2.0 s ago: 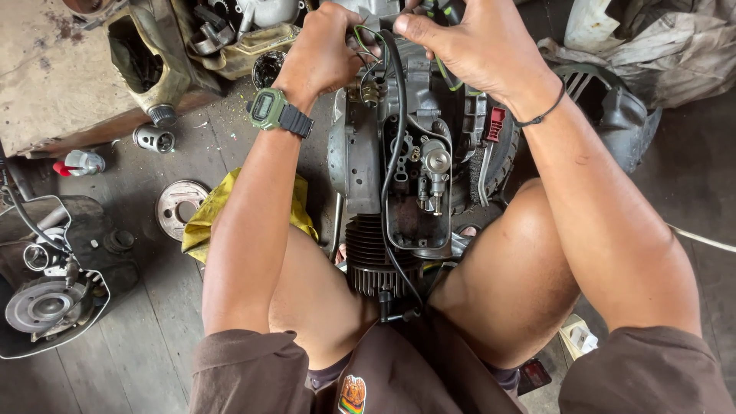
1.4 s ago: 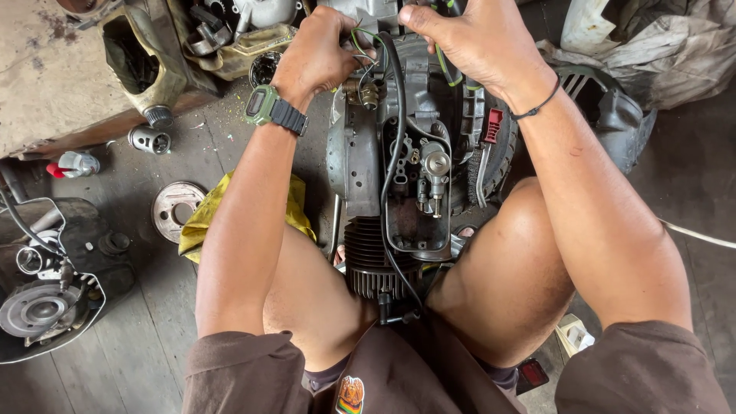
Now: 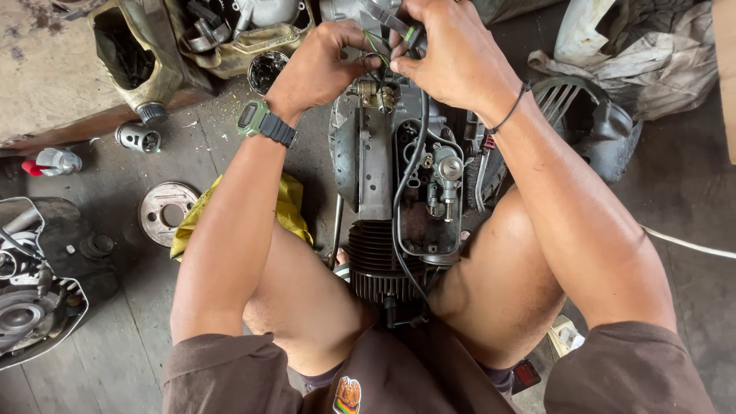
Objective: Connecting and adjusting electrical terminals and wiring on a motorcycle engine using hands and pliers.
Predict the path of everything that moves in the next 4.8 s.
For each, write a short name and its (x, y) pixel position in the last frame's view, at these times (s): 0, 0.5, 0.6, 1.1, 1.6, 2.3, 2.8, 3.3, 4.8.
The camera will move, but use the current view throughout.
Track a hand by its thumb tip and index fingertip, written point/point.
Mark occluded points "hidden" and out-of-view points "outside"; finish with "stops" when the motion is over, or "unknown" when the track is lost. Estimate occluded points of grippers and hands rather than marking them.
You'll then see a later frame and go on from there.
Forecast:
green-handled cutting pliers: (408, 33) (406, 37) (404, 37) (408, 28) (411, 22) (416, 20) (417, 24) (416, 23) (408, 28)
left hand: (378, 67)/(377, 65) (378, 73)/(371, 74) (382, 72)/(375, 74) (387, 72)/(380, 64) (383, 65)/(385, 48) (389, 62)/(389, 49) (385, 62)/(385, 57) stops

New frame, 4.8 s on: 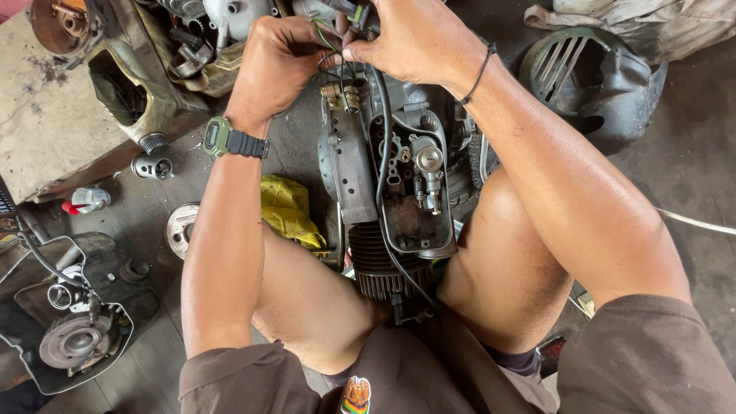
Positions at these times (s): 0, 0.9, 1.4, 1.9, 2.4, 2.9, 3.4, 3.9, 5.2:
green-handled cutting pliers: (358, 14) (361, 15) (364, 16) (367, 19) (370, 19) (369, 18) (368, 19) (350, 26) (343, 29)
green and black engine wires: (330, 40) (335, 43) (340, 44) (342, 47) (343, 48) (343, 49) (340, 46) (333, 54) (333, 46)
left hand: (347, 58)/(344, 48) (346, 61)/(346, 55) (348, 63)/(346, 59) (349, 67)/(352, 54) (348, 67)/(349, 56) (349, 67)/(345, 61) (347, 64)/(344, 61) (339, 71)/(340, 58) (347, 67)/(352, 51)
right hand: (353, 51)/(355, 33) (351, 54)/(356, 38) (364, 55)/(365, 39) (366, 57)/(366, 38) (366, 59)/(365, 41) (367, 58)/(365, 41) (363, 57)/(356, 36) (348, 64)/(340, 47) (340, 67)/(329, 49)

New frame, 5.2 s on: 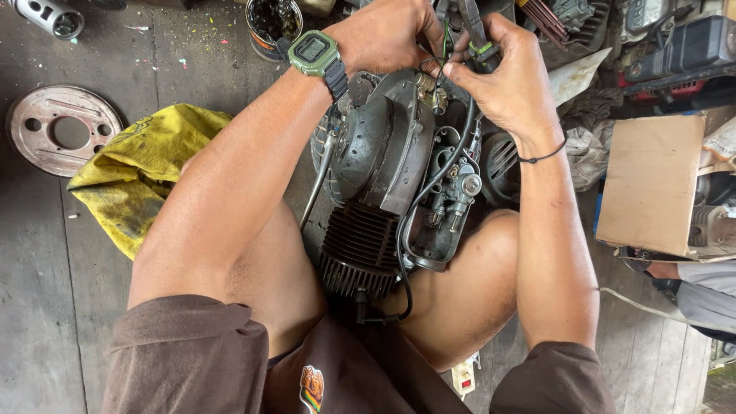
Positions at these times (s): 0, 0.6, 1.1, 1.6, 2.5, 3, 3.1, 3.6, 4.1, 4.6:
green-handled cutting pliers: (482, 47) (479, 47) (476, 46) (509, 43) (552, 40) (559, 61) (559, 59) (554, 57) (555, 62) (609, 173)
green and black engine wires: (444, 49) (442, 50) (440, 51) (463, 43) (453, 25) (442, 24) (436, 23) (425, 13) (435, 15) (435, 15)
left hand: (427, 72)/(441, 62) (426, 72)/(440, 62) (422, 71)/(440, 60) (433, 50)/(448, 42) (411, 12)/(406, 20) (415, 29)/(403, 17) (405, 22)/(398, 15) (402, 13)/(382, 16) outside (479, 161)/(456, 153)
right hand: (450, 72)/(459, 53) (453, 72)/(459, 55) (450, 70)/(457, 51) (477, 63)/(489, 45) (537, 43)/(531, 43) (551, 61)/(552, 70) (551, 65)/(552, 68) (541, 62)/(540, 69) (544, 68)/(548, 76) (543, 167)/(563, 119)

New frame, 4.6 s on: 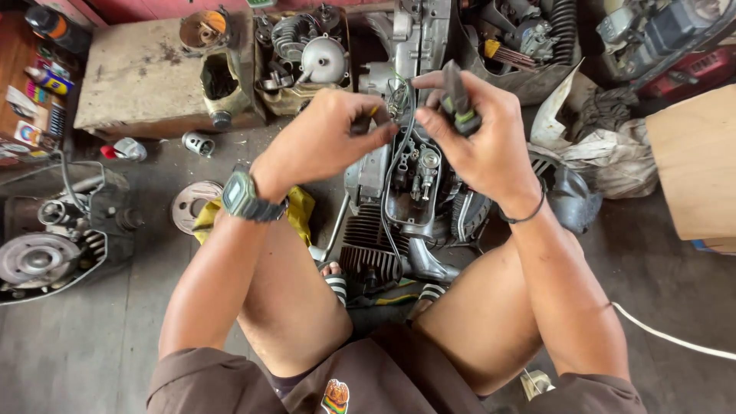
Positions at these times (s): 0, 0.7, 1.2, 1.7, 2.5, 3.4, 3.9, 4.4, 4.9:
green-handled cutting pliers: (462, 112) (482, 122) (444, 135) (395, 150) (388, 164) (417, 165) (418, 158) (421, 167) (414, 171)
short yellow wire: (379, 115) (407, 124) (399, 124) (364, 129) (347, 143) (366, 174) (370, 183) (372, 193) (369, 195)
left hand: (388, 132)/(372, 131) (349, 150)/(344, 155) (359, 145)/(346, 162) (351, 132)/(357, 115) (342, 129)/(353, 125) (364, 172)/(369, 178) (364, 181)/(370, 186) (365, 190)/(371, 196) (364, 191)/(369, 201)
right hand: (410, 116)/(415, 87) (427, 121)/(435, 114) (429, 117)/(425, 120) (392, 127)/(382, 136) (373, 157)/(370, 157) (371, 158)/(377, 158) (387, 164)/(391, 171) (382, 174)/(380, 174) (377, 185)/(377, 177)

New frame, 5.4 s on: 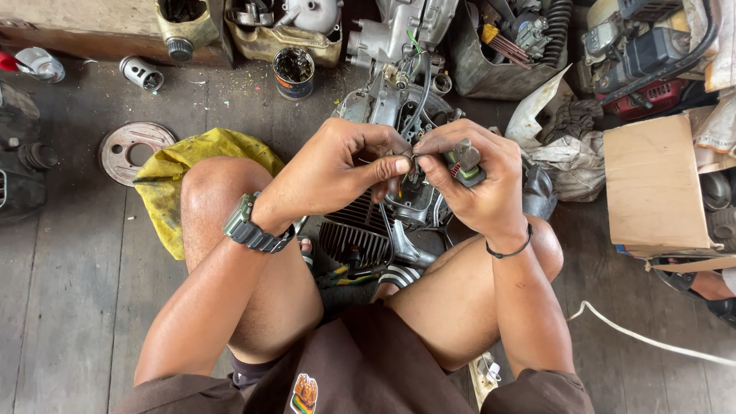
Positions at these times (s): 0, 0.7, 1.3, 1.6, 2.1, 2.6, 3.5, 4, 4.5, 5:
green-handled cutting pliers: (467, 168) (454, 146) (461, 167) (453, 139) (464, 150) (461, 147) (460, 154) (463, 159) (461, 153) (458, 141)
short yellow wire: (408, 164) (411, 139) (408, 153) (408, 138) (408, 156) (409, 155) (410, 166) (411, 173) (409, 166) (411, 143)
left hand: (407, 162)/(409, 173) (403, 143)/(406, 138) (404, 154)/(405, 161) (399, 136)/(404, 139) (404, 152)/(408, 160) (407, 151)/(409, 153) (409, 160)/(410, 173) (410, 169)/(410, 179) (407, 159)/(404, 171) (408, 145)/(407, 152)
right hand: (416, 154)/(423, 156) (423, 139)/(416, 147) (414, 144)/(421, 143) (413, 134)/(413, 141) (415, 157)/(420, 151) (409, 151)/(415, 145) (415, 165)/(415, 157) (414, 166)/(416, 163) (417, 159)/(417, 157) (416, 135)/(416, 138)

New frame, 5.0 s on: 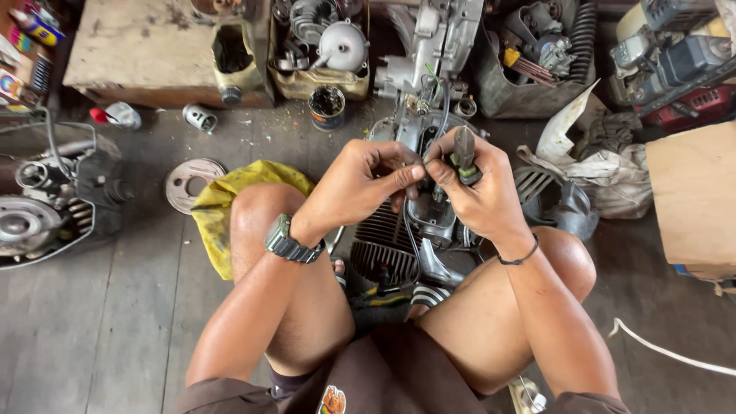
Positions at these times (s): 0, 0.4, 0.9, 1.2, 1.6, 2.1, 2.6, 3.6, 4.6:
green-handled cutting pliers: (466, 166) (467, 162) (488, 157) (477, 168) (485, 170) (483, 172) (479, 177) stops
short yellow wire: (422, 170) (419, 169) (427, 152) (421, 154) (423, 156) (430, 163) (429, 167) (426, 165) (426, 172)
left hand: (419, 172)/(419, 179) (417, 170)/(417, 174) (393, 146)/(415, 138) (402, 151)/(404, 155) (407, 152)/(411, 157) (420, 168)/(425, 152) (420, 170)/(418, 166) (413, 159)/(409, 159) (418, 170)/(416, 168)
right hand: (426, 163)/(427, 165) (422, 171)/(422, 166) (449, 147)/(446, 149) (437, 155)/(436, 155) (438, 161)/(449, 148) (439, 163)/(449, 147) (437, 164)/(445, 149) (439, 167)/(451, 144) (434, 174)/(445, 150)

